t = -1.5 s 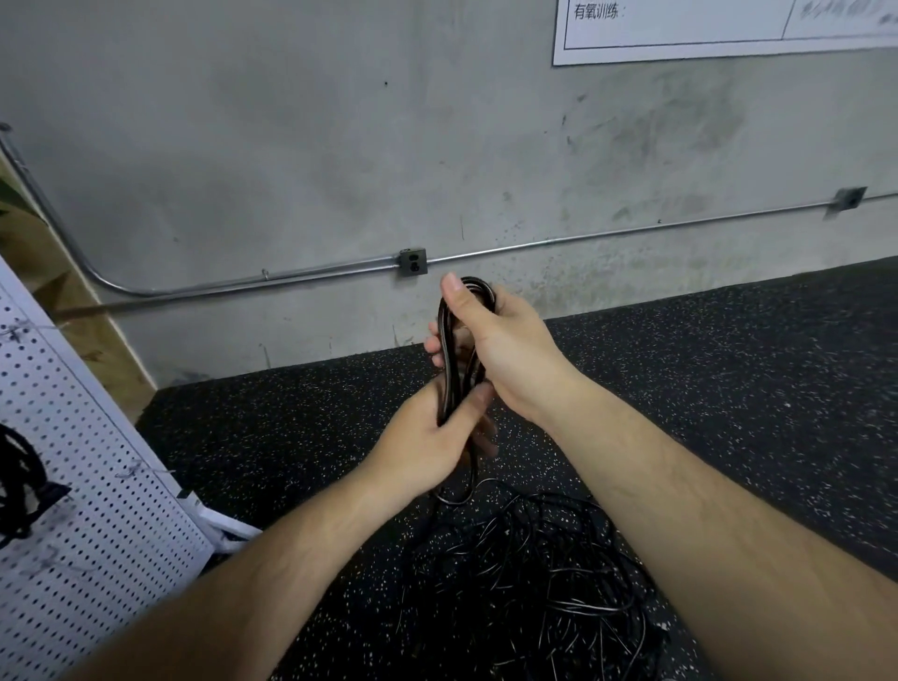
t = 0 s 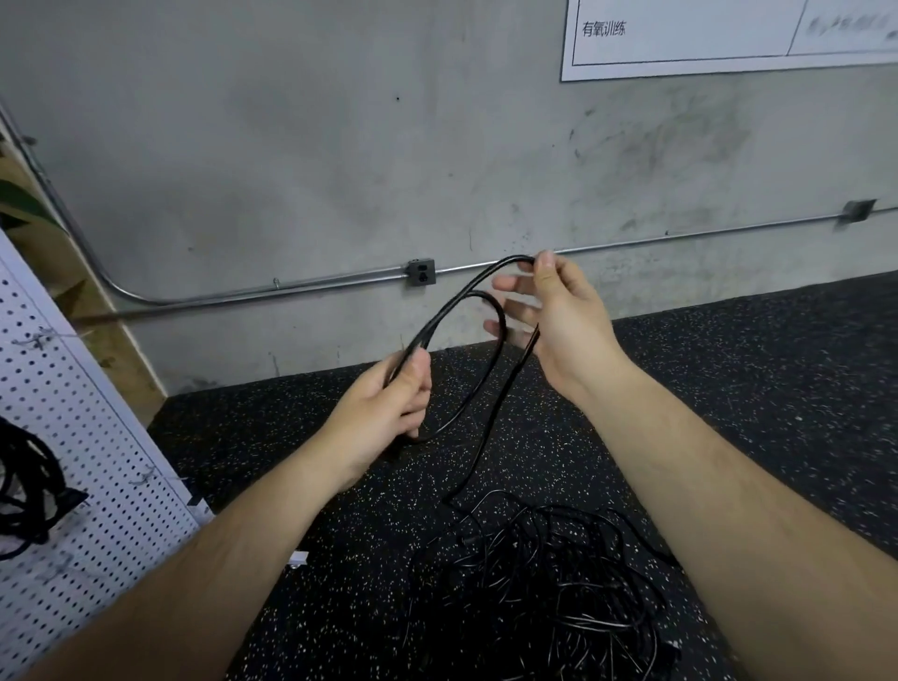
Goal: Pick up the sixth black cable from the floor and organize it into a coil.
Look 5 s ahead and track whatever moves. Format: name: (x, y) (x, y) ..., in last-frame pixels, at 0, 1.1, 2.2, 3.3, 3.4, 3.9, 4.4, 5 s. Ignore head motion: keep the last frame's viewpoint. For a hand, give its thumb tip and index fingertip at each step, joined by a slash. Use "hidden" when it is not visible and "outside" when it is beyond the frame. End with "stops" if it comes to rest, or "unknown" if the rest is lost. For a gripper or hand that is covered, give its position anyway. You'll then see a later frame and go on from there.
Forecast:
black cable: (456, 351) (421, 334) (424, 371) (468, 392) (473, 389) (477, 398) (489, 404) (490, 403)
left hand: (432, 347)/(427, 387) (363, 298)/(388, 341) (401, 326)/(402, 365) (433, 349)/(419, 404) (442, 359)/(427, 407) (510, 436)/(478, 401) (528, 443)/(527, 440) (521, 423)/(505, 477)
right hand: (542, 255)/(516, 270) (468, 362)/(456, 375) (439, 380)/(462, 389) (485, 339)/(490, 357) (482, 333)/(487, 344) (454, 306)/(480, 311) (460, 317)/(494, 313) (488, 259)/(484, 318)

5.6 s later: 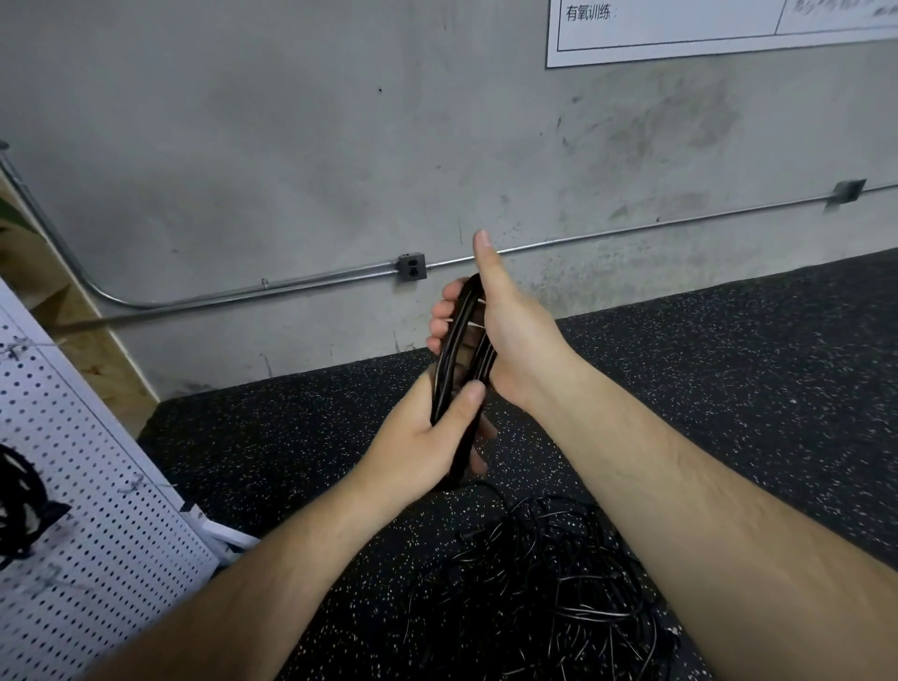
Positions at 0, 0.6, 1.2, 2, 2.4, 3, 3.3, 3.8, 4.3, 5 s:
black cable: (457, 376) (398, 345) (407, 350) (399, 332) (342, 305) (394, 324) (419, 367) (397, 357) (434, 390) (431, 388)
left hand: (481, 381)/(484, 383) (384, 327)/(393, 337) (378, 333)/(401, 356) (356, 299)/(381, 333) (307, 283)/(336, 307) (384, 318)/(401, 345) (409, 336)/(414, 373) (381, 331)/(386, 357) (429, 353)/(427, 386) (415, 326)/(411, 380)
right hand: (470, 233)/(444, 297) (428, 346)/(429, 359) (441, 334)/(420, 338) (444, 330)/(427, 347) (443, 462)/(447, 461) (404, 426)/(435, 449) (432, 386)/(433, 383) (467, 354)/(470, 366) (452, 347)/(464, 340) (479, 321)/(477, 333)

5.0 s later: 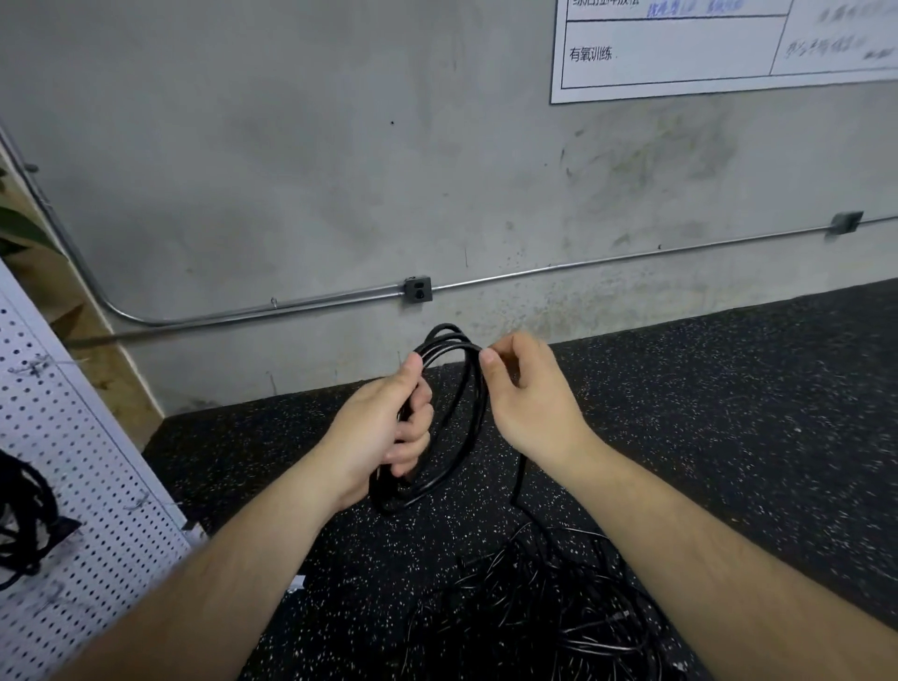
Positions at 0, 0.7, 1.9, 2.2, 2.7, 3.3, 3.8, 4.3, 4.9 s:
black cable: (438, 414) (449, 420) (269, 330) (356, 354) (442, 437) (447, 424) (475, 407) (458, 440) (387, 375)
left hand: (424, 354)/(419, 406) (452, 382)/(458, 388) (301, 329)/(283, 329) (371, 367)/(348, 370) (463, 386)/(447, 433) (450, 395)/(436, 427) (449, 399)/(439, 371) (427, 391)/(461, 396) (361, 351)/(376, 357)
right hand: (485, 349)/(483, 361) (463, 342)/(443, 365) (498, 484)/(507, 497) (467, 443)/(466, 448) (449, 377)/(486, 371) (479, 338)/(481, 362) (495, 316)/(485, 344) (465, 347)/(460, 373) (445, 410)/(445, 419)

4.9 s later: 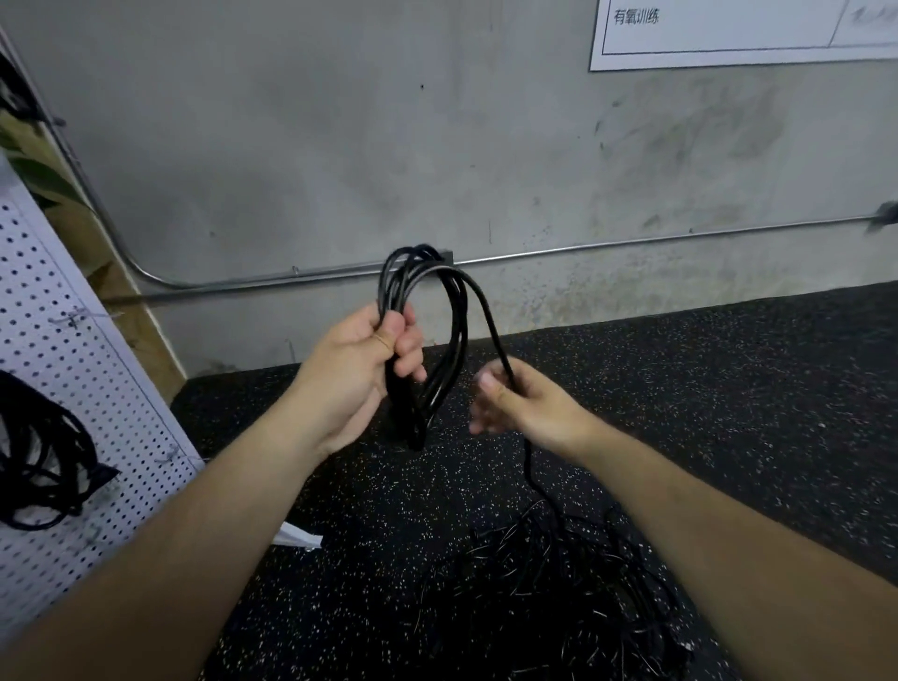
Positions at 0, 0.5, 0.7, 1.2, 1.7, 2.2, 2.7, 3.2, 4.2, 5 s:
black cable: (424, 341) (339, 307) (341, 318) (354, 333) (370, 339) (404, 343) (421, 343) (463, 385) (467, 405) (490, 415)
left hand: (401, 315)/(418, 321) (325, 281)/(345, 282) (330, 287)/(351, 290) (347, 297)/(367, 303) (364, 298)/(383, 306) (388, 302)/(410, 310) (420, 317)/(436, 325) (478, 369)/(494, 373) (474, 362)/(483, 373) (475, 346)/(473, 366)
right hand: (479, 380)/(477, 389) (440, 461)/(455, 467) (443, 421)/(456, 436) (515, 381)/(514, 364) (504, 410)/(500, 413) (475, 456)/(469, 456) (446, 442)/(464, 437) (455, 401)/(487, 380) (510, 329)/(542, 306) (518, 316)/(497, 356)

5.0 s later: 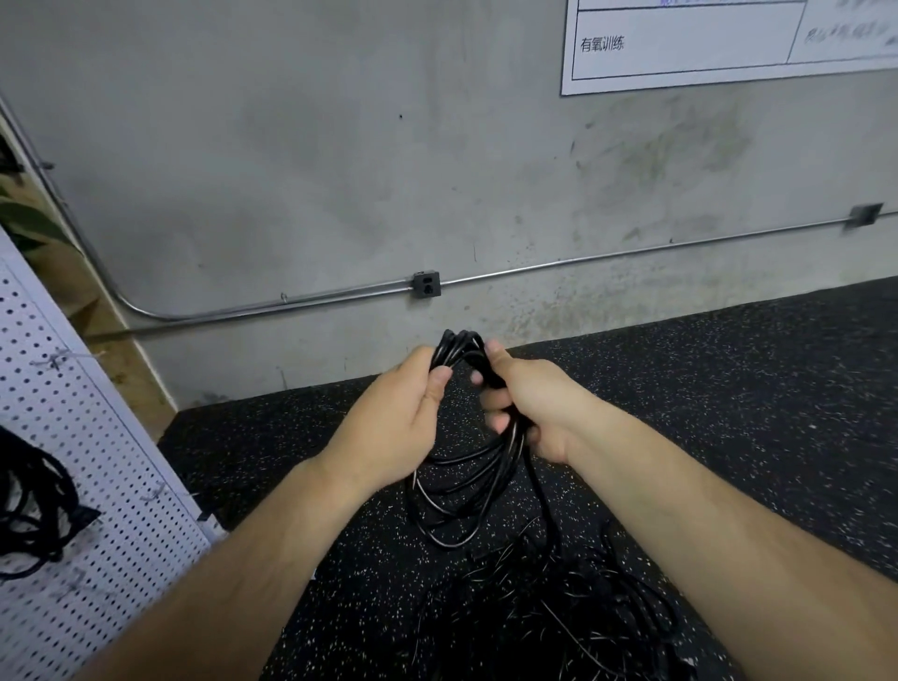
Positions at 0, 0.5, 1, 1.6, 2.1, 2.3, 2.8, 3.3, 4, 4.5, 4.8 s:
black cable: (466, 438) (475, 393) (462, 404) (328, 326) (355, 320) (408, 350) (378, 338) (398, 378) (456, 409) (401, 344) (416, 355)
left hand: (446, 371)/(446, 391) (466, 397)/(476, 379) (450, 381)/(463, 388) (298, 307)/(297, 306) (351, 308)/(360, 321) (407, 348)/(422, 354) (347, 306)/(358, 319) (382, 359)/(389, 372) (449, 369)/(450, 392) (367, 307)/(376, 323) (387, 318)/(397, 334)
right hand: (490, 339)/(472, 379) (545, 302)/(515, 346) (502, 325)/(496, 359) (478, 483)/(480, 511) (437, 413)/(444, 424) (404, 426)/(422, 439) (443, 450)/(449, 471) (508, 341)/(495, 372) (497, 336)/(513, 347) (555, 455)/(527, 450) (487, 420)/(473, 375)

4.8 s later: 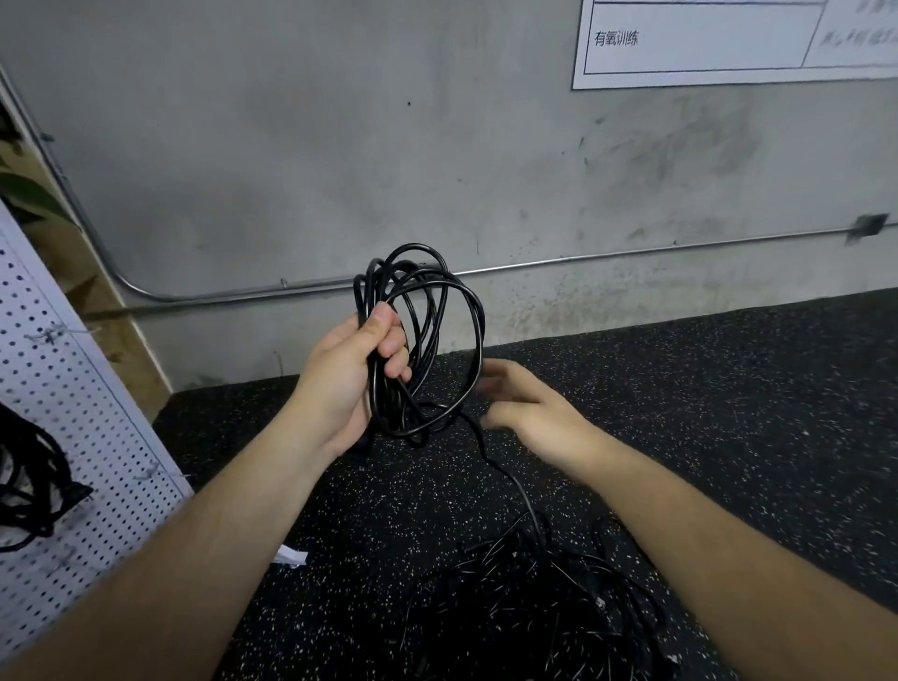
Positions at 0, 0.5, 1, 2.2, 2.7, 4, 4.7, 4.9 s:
black cable: (417, 344) (387, 337) (375, 334) (478, 402) (497, 397) (470, 412) (426, 384) (410, 359)
left hand: (389, 305)/(399, 322) (359, 294)/(367, 312) (350, 300)/(354, 327) (483, 403)/(481, 354) (465, 411)/(480, 374) (469, 419)/(479, 395) (412, 345)/(422, 370) (390, 319)/(396, 340)
right hand: (485, 412)/(473, 367) (482, 440)/(484, 439) (480, 378)/(485, 407) (447, 338)/(485, 358) (465, 336)/(532, 356) (429, 344)/(476, 331) (458, 362)/(461, 347) (458, 396)/(456, 379)

